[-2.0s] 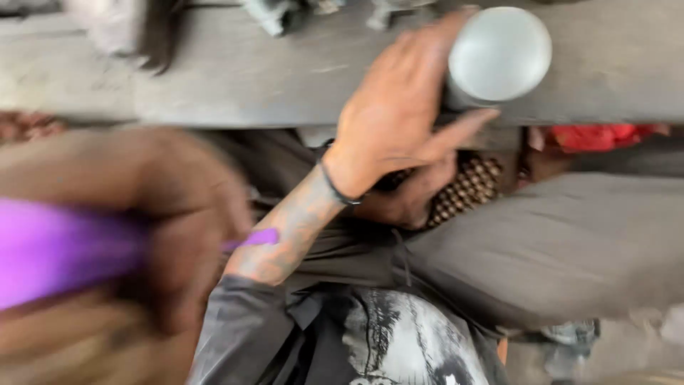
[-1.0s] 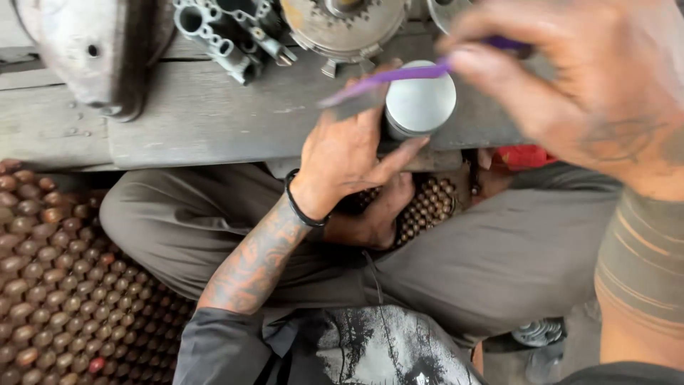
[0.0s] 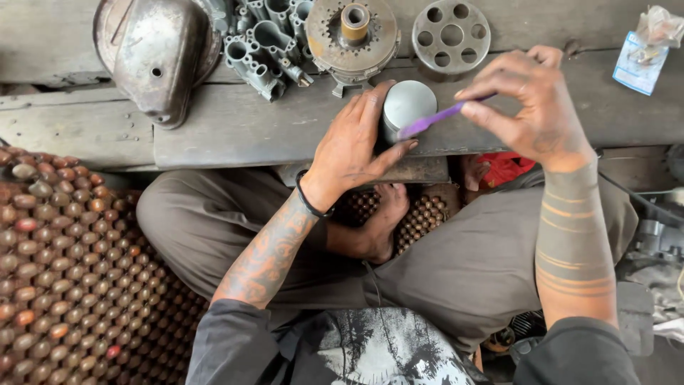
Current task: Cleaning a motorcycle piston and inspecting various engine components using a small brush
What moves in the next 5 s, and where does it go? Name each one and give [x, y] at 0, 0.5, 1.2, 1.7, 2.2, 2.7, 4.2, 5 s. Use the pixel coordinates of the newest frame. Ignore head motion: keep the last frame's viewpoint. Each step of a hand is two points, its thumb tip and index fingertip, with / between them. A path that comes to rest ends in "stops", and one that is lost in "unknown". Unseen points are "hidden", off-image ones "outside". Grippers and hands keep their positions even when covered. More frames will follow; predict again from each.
purple toothbrush: [449, 112] [487, 92] [458, 109] [484, 91] [471, 102] [478, 104] [484, 100] [468, 107]
right hand: [466, 100]/[465, 95] [486, 96]/[487, 89] [470, 105]/[469, 100] [485, 97]/[484, 89] [482, 99]/[483, 95] [485, 104]/[486, 99] [488, 103]/[492, 96] [481, 104]/[481, 98]

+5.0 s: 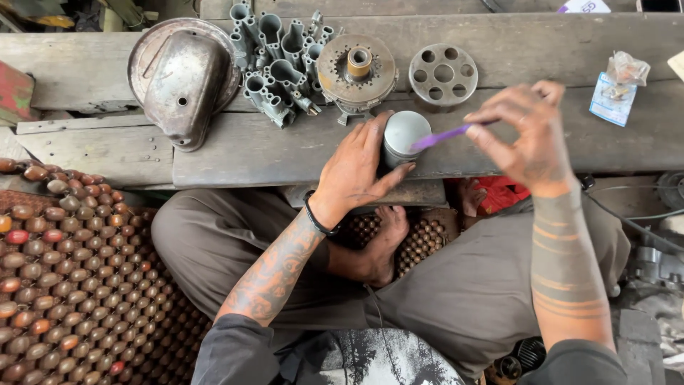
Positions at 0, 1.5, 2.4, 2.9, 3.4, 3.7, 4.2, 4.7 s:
silver motorcycle piston: [406, 138] [406, 140] [405, 141] [401, 142] [400, 138] [402, 140] [513, 199] [561, 239]
purple toothbrush: [457, 132] [450, 135] [457, 134] [471, 121] [459, 123] [466, 126] [590, 207] [633, 254]
left hand: [409, 166]/[391, 114] [410, 169]/[391, 114] [409, 172]/[392, 116] [408, 171]/[391, 113] [407, 167]/[388, 113] [410, 166]/[395, 117] [497, 230]/[516, 170] [535, 265]/[571, 208]
right hand: [469, 129]/[469, 125] [463, 125]/[464, 124] [469, 126]/[471, 124] [474, 121]/[478, 116] [473, 119]/[477, 118] [479, 121]/[480, 123] [597, 213]/[605, 203] [641, 264]/[651, 259]

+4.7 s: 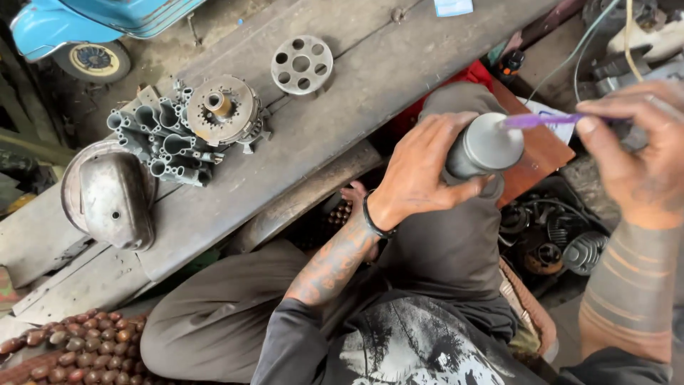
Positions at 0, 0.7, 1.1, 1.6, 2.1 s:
silver motorcycle piston: [487, 147] [472, 166] [457, 165] [450, 170] [451, 162]
purple toothbrush: [564, 120] [552, 153] [540, 152] [530, 156] [533, 141]
left hand: [483, 180]/[476, 117] [467, 198]/[459, 134] [455, 198]/[443, 137] [448, 201]/[437, 143] [450, 195]/[437, 135]
right hand: [575, 124]/[581, 116] [579, 146]/[576, 136] [556, 151]/[558, 139] [543, 155]/[547, 145] [542, 141]/[547, 130]

